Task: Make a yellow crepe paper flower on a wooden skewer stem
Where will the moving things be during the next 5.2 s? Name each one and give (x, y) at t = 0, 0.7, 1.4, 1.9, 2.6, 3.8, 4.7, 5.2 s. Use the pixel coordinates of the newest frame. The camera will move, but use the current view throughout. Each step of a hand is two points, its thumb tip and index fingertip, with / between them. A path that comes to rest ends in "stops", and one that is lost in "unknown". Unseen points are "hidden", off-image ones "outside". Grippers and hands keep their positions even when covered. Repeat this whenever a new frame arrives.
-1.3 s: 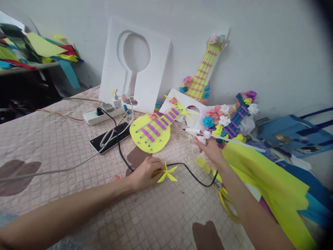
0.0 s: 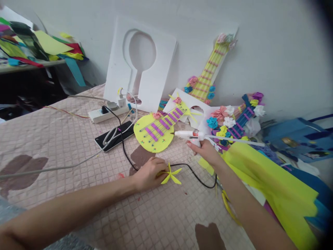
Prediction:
white hot glue gun: (193, 136) (199, 135) (203, 138) (201, 137) (176, 143) (171, 144) (195, 131) (196, 130)
yellow crepe paper flower: (171, 174) (170, 172) (174, 176) (175, 179) (137, 133) (140, 134) stops
left hand: (168, 174)/(169, 176) (167, 172)/(168, 175) (172, 175)/(171, 178) (173, 178)/(173, 181) (140, 134)/(140, 133) (143, 136)/(143, 134) stops
right hand: (188, 144)/(188, 144) (197, 141)/(198, 137) (222, 173)/(217, 168) (197, 146)/(201, 141) (175, 152)/(173, 147) (170, 152)/(168, 147) (190, 139)/(191, 138) (193, 135)/(194, 135)

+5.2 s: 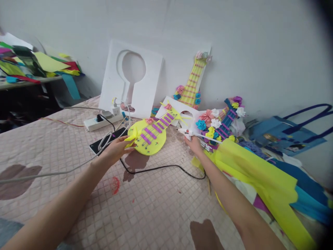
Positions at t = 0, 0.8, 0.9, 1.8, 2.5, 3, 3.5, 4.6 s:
yellow crepe paper flower: (133, 138) (149, 148) (162, 157) (190, 190) (188, 192) stops
red and yellow handled scissors: (219, 198) (219, 198) (219, 198) (219, 198) (219, 198) (229, 197) (236, 193) (240, 196)
left hand: (136, 139)/(135, 139) (149, 152)/(147, 153) (161, 161)/(160, 162) (188, 191)/(187, 193) (185, 192)/(183, 194) (184, 191)/(183, 194) stops
right hand: (184, 138)/(186, 137) (213, 154)/(211, 149) (223, 159)/(219, 155) (196, 193)/(195, 192) (195, 193)/(192, 192) (226, 195)/(233, 197) (233, 195)/(243, 198) (217, 199)/(211, 190)

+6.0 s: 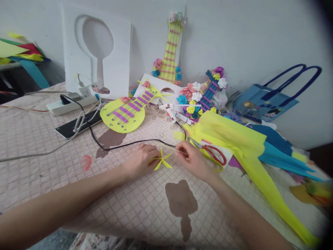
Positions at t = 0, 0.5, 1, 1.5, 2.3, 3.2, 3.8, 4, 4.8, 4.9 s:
wooden skewer: (173, 148) (158, 161) (163, 156) (162, 159) (161, 160) (160, 164) (159, 164) (160, 164) (171, 164) (172, 165)
right hand: (177, 154)/(177, 153) (165, 165)/(166, 165) (172, 160)/(170, 158) (166, 166)/(166, 160) (166, 164)/(167, 163) (167, 163)/(166, 164) (168, 162)/(165, 163) (167, 163)/(166, 163) (177, 166)/(173, 165) (178, 168)/(174, 167)

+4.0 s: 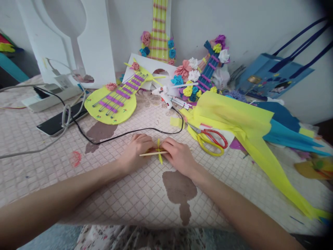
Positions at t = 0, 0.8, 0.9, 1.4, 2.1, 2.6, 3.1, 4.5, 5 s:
wooden skewer: (154, 153) (166, 153) (167, 154) (176, 158) (178, 157) (178, 157) (179, 157) (172, 157) (171, 157)
left hand: (157, 150)/(156, 152) (155, 151)/(158, 150) (155, 151)/(157, 150) (155, 152)/(155, 150) (157, 160)/(159, 162) (157, 158)/(158, 160) stops
right hand: (162, 151)/(162, 152) (173, 154)/(169, 153) (174, 156)/(170, 155) (172, 160)/(169, 161) stops

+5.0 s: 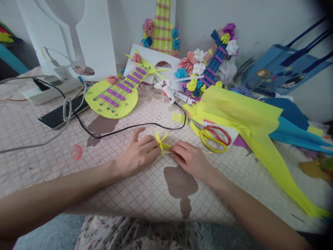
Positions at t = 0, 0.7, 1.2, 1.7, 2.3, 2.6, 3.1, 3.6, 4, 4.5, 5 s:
wooden skewer: (173, 153) (172, 153) (185, 148) stops

